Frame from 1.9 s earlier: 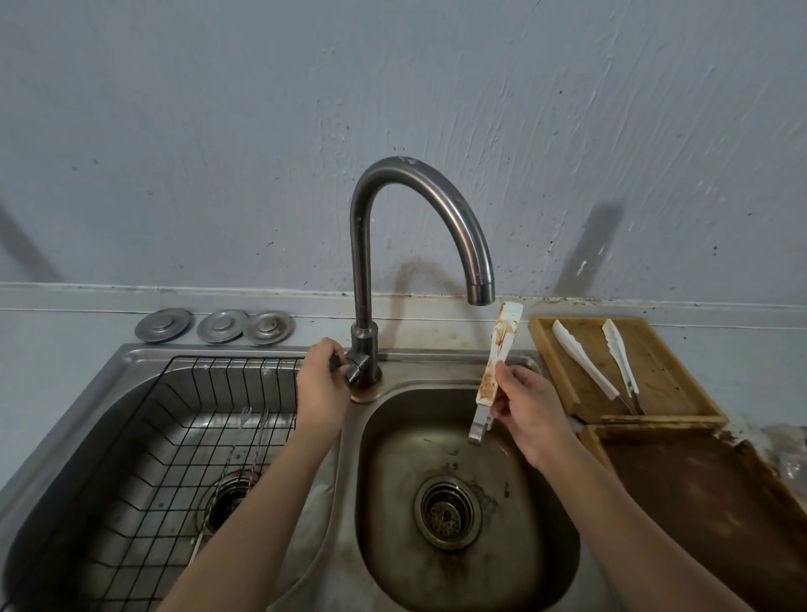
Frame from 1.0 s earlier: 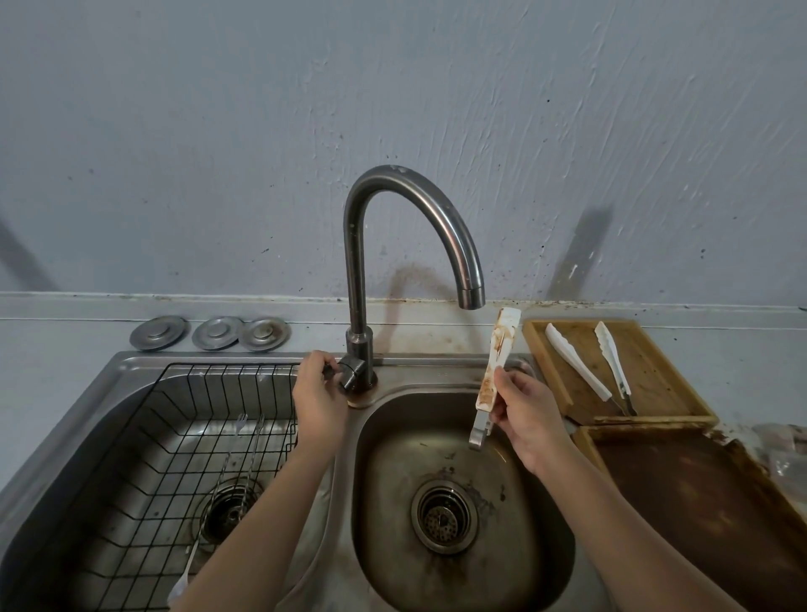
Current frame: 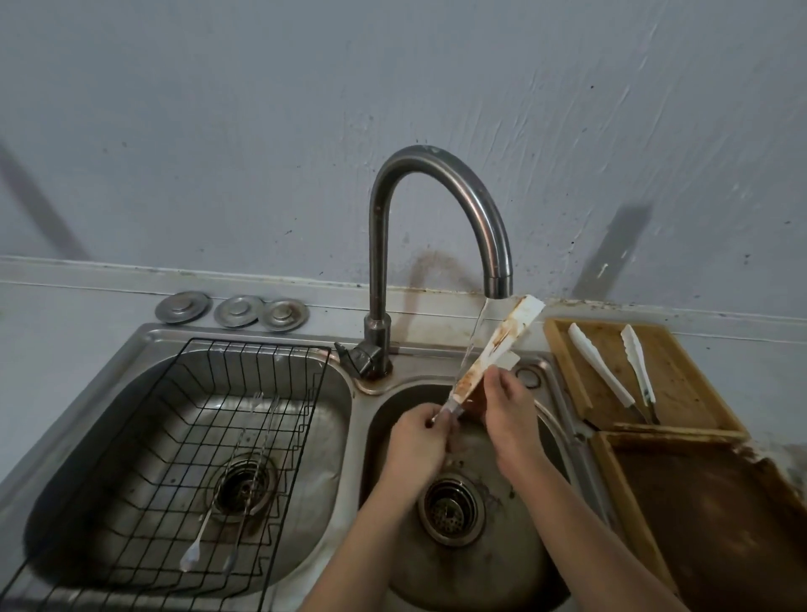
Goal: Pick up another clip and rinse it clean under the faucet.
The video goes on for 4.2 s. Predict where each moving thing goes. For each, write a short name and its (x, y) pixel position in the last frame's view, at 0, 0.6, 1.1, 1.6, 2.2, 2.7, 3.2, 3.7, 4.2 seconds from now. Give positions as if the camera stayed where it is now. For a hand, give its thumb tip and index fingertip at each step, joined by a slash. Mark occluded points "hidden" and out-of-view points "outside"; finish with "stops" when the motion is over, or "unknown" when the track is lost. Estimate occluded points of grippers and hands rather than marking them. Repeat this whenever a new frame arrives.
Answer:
white plastic tongs: (484, 360) (478, 359) (479, 364) (500, 340) (455, 385) (471, 406) (479, 411) (490, 404) (501, 402)
left hand: (447, 407)/(459, 426) (430, 417)/(442, 431) (429, 416)/(442, 432) (481, 420)/(484, 423) (447, 392)/(464, 405) (456, 401)/(478, 413) (475, 413)/(480, 424) (424, 393)/(454, 415) (451, 399)/(465, 415)
right hand: (485, 367)/(471, 371) (456, 374)/(449, 380) (438, 390)/(444, 383) (498, 365)/(493, 371) (470, 395)/(466, 411) (499, 411)/(495, 425) (517, 417)/(506, 423) (512, 421)/(499, 416) (528, 416)/(509, 411)

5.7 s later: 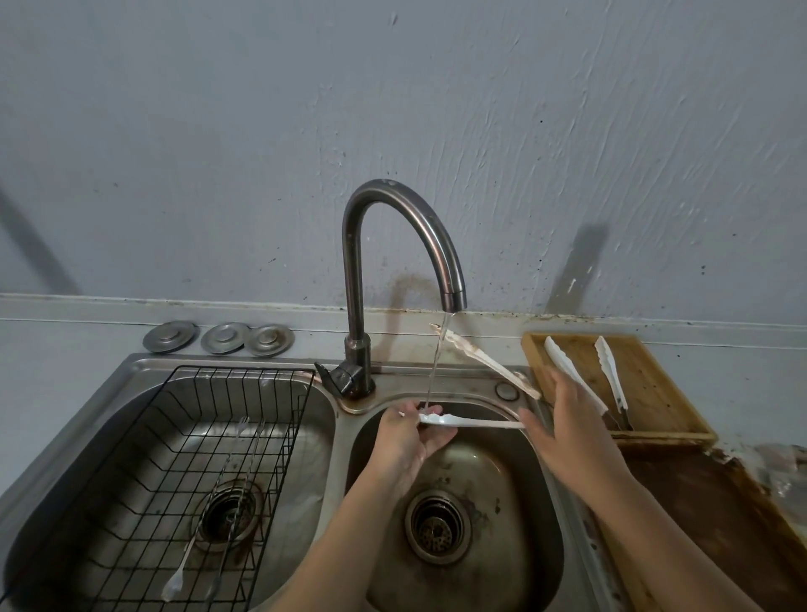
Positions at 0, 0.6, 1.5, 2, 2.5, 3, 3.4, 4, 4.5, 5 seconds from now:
white plastic tongs: (489, 394) (492, 424) (451, 414) (449, 407) (485, 418) (470, 453) (469, 453) (475, 451) (453, 429) (489, 440)
left hand: (416, 406)/(424, 402) (431, 431)/(438, 414) (430, 411)/(413, 396) (450, 423)/(428, 405) (419, 401)/(432, 411) (428, 438)/(428, 422) (421, 432)/(435, 413) (434, 418)/(434, 422) (425, 413)/(420, 397) (417, 408)/(412, 409)
right hand: (517, 413)/(540, 368) (527, 442)/(519, 447) (473, 440)/(473, 451) (476, 435)/(474, 447) (517, 451)/(506, 439) (517, 466)/(511, 465) (514, 462)/(520, 471) (519, 460)/(517, 463) (480, 458)/(482, 466) (515, 468)/(511, 454)

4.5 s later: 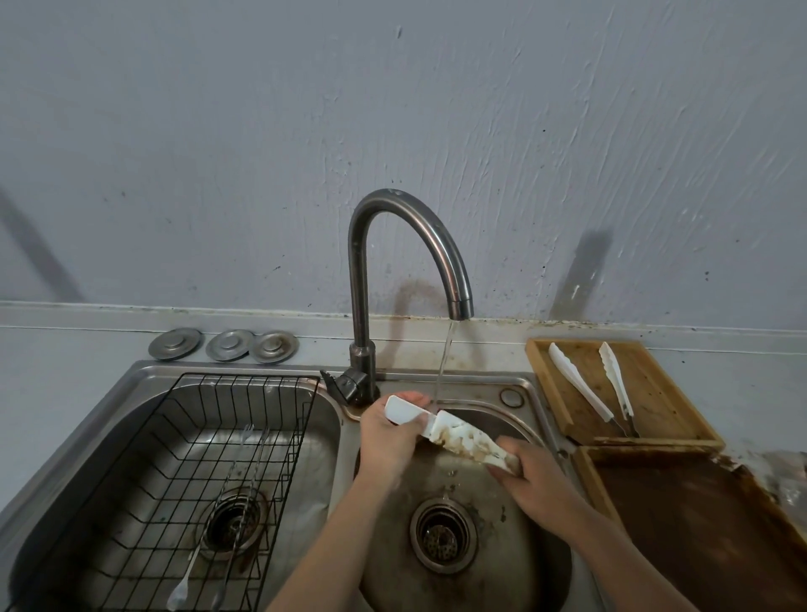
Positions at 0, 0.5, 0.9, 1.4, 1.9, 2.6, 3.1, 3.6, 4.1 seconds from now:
white plastic tongs: (459, 437) (495, 448) (519, 403) (427, 380) (413, 391) (428, 412) (434, 419) (448, 427) (475, 451)
left hand: (430, 420)/(425, 405) (422, 415)/(417, 416) (413, 401)/(420, 392) (425, 406)/(434, 397) (408, 394)/(422, 391) (423, 414)/(432, 409) (432, 415)/(446, 422) (435, 415)/(450, 427) (413, 427)/(433, 441)
right hand: (486, 466)/(489, 474) (521, 476)/(517, 462) (507, 447)/(499, 455) (422, 421)/(423, 426) (417, 430)/(416, 410) (434, 431)/(425, 443) (451, 439)/(445, 448) (466, 442)/(467, 458) (499, 458)/(506, 480)

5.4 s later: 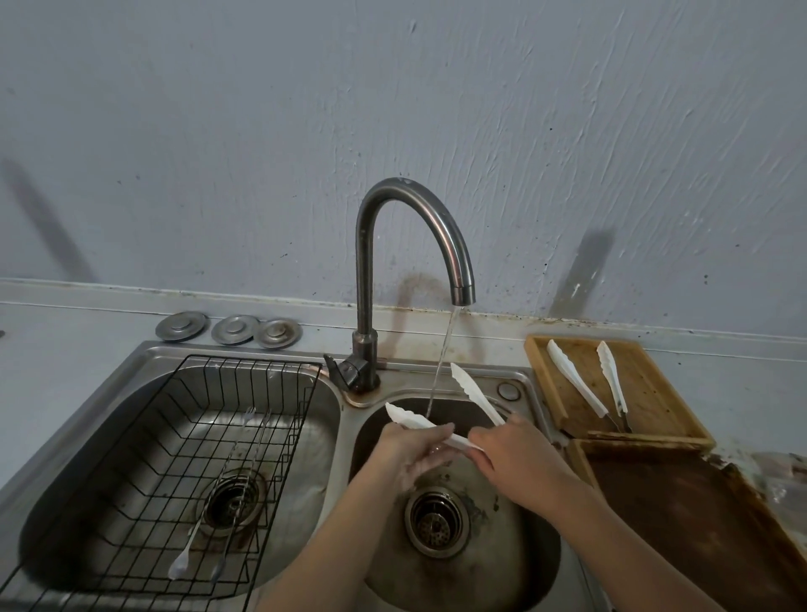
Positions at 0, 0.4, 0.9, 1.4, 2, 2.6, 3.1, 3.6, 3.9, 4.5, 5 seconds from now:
white plastic tongs: (467, 423) (465, 415) (463, 405) (477, 411) (477, 413) (467, 421) (446, 420) (444, 410) (444, 417) (425, 401) (426, 408)
left hand: (453, 433)/(439, 430) (466, 433)/(460, 431) (418, 400)/(426, 399) (446, 419)/(427, 402) (422, 400)/(423, 391) (445, 398)/(451, 389) (427, 365)/(437, 386) (431, 373)/(434, 384) (411, 369)/(419, 384) (406, 423)/(421, 429) (405, 428)/(409, 428)
right hand: (458, 435)/(466, 436) (462, 432)/(467, 430) (474, 440)/(469, 401) (503, 415)/(502, 423) (499, 429)/(496, 423) (483, 411)/(472, 463) (456, 464)/(448, 460) (461, 456)/(447, 444) (458, 463)/(455, 448) (427, 368)/(432, 342) (427, 378)/(433, 361)

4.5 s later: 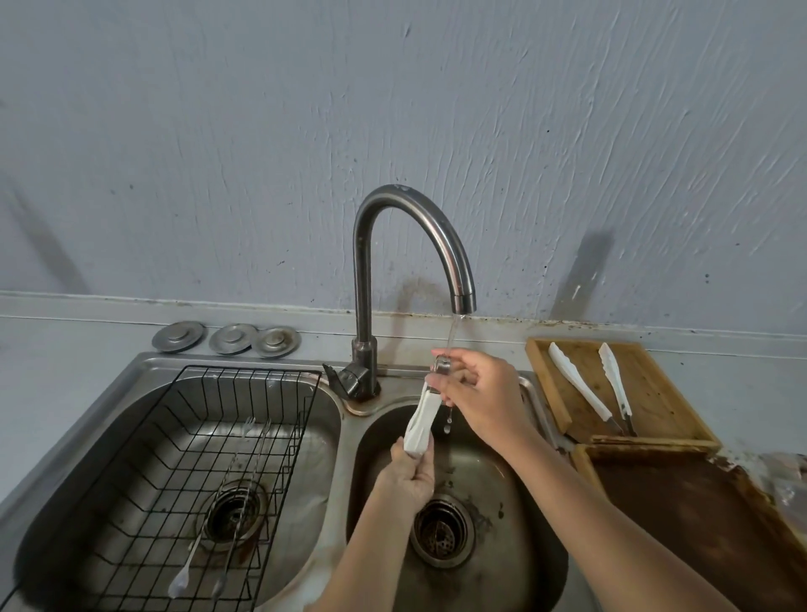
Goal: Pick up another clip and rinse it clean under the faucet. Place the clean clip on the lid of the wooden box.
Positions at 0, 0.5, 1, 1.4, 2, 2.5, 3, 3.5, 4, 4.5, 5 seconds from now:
white plastic tongs: (426, 410) (427, 417) (428, 427) (432, 402) (433, 409) (458, 444) (472, 438) (447, 467) (468, 495) (502, 469) (639, 393)
metal faucet lever: (335, 381) (335, 381) (335, 381) (335, 381) (335, 381) (335, 381) (340, 367) (341, 362) (339, 359) (334, 374) (334, 374)
left hand: (408, 432)/(423, 438) (407, 437)/(410, 437) (387, 403)/(398, 417) (462, 423)/(457, 414) (428, 378)/(430, 379) (391, 396)/(371, 406) (344, 374)/(336, 370) (350, 377)/(337, 364) (348, 380)/(335, 362) (383, 402)/(344, 394) (548, 409)/(561, 389)
right hand: (428, 377)/(433, 350) (428, 387)/(434, 370) (430, 410)/(465, 420) (436, 405)/(425, 432) (454, 408)/(442, 448) (473, 440)/(467, 486) (491, 439)/(487, 487) (475, 472)/(488, 491) (498, 480)/(482, 470) (513, 469)/(541, 499) (644, 409)/(665, 413)

